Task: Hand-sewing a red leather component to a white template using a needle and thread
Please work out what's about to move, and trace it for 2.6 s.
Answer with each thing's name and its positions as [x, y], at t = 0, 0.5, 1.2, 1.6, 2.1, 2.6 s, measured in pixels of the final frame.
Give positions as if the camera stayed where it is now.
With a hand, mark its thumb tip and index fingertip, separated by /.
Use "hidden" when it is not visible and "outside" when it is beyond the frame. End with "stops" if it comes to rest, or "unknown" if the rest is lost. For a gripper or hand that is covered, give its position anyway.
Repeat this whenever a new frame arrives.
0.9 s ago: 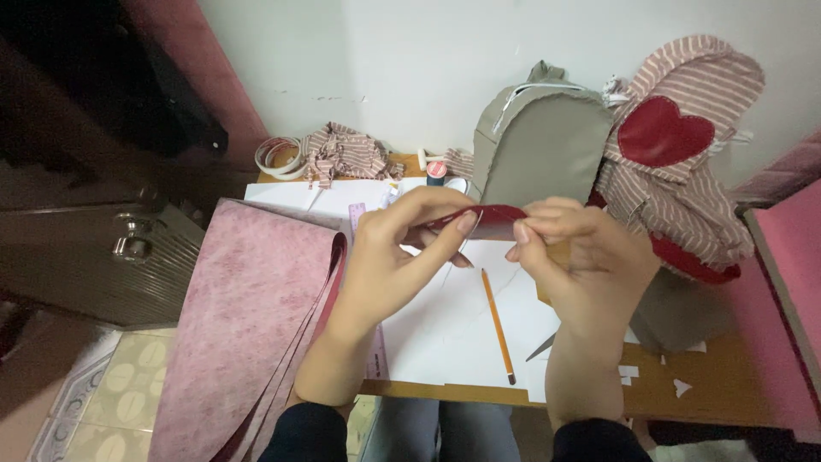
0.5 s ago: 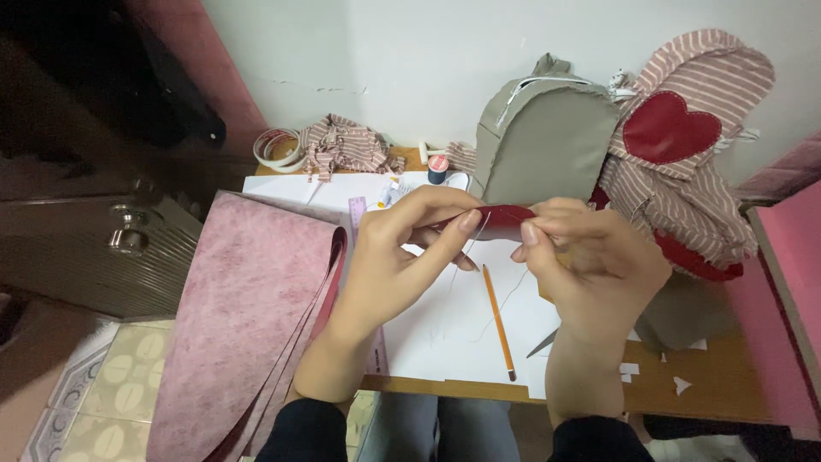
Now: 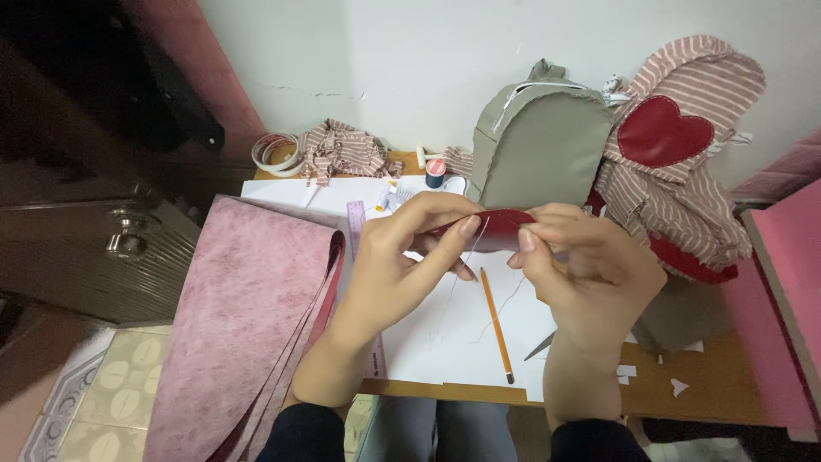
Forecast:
red leather piece: [495, 228] [497, 227] [498, 226] [494, 230] [489, 232] [479, 218]
needle with white thread: [484, 230] [486, 228] [488, 228] [481, 230] [474, 227] [462, 214]
left hand: [470, 229]/[481, 214] [473, 230]/[483, 213] [473, 238]/[479, 219] [467, 236]/[472, 218] [462, 221]/[462, 219] [452, 207]/[450, 210]
right hand: [518, 234]/[535, 234] [519, 235]/[536, 235] [525, 232]/[530, 236] [523, 232]/[524, 236] [519, 232]/[520, 230] [559, 232]/[518, 232]

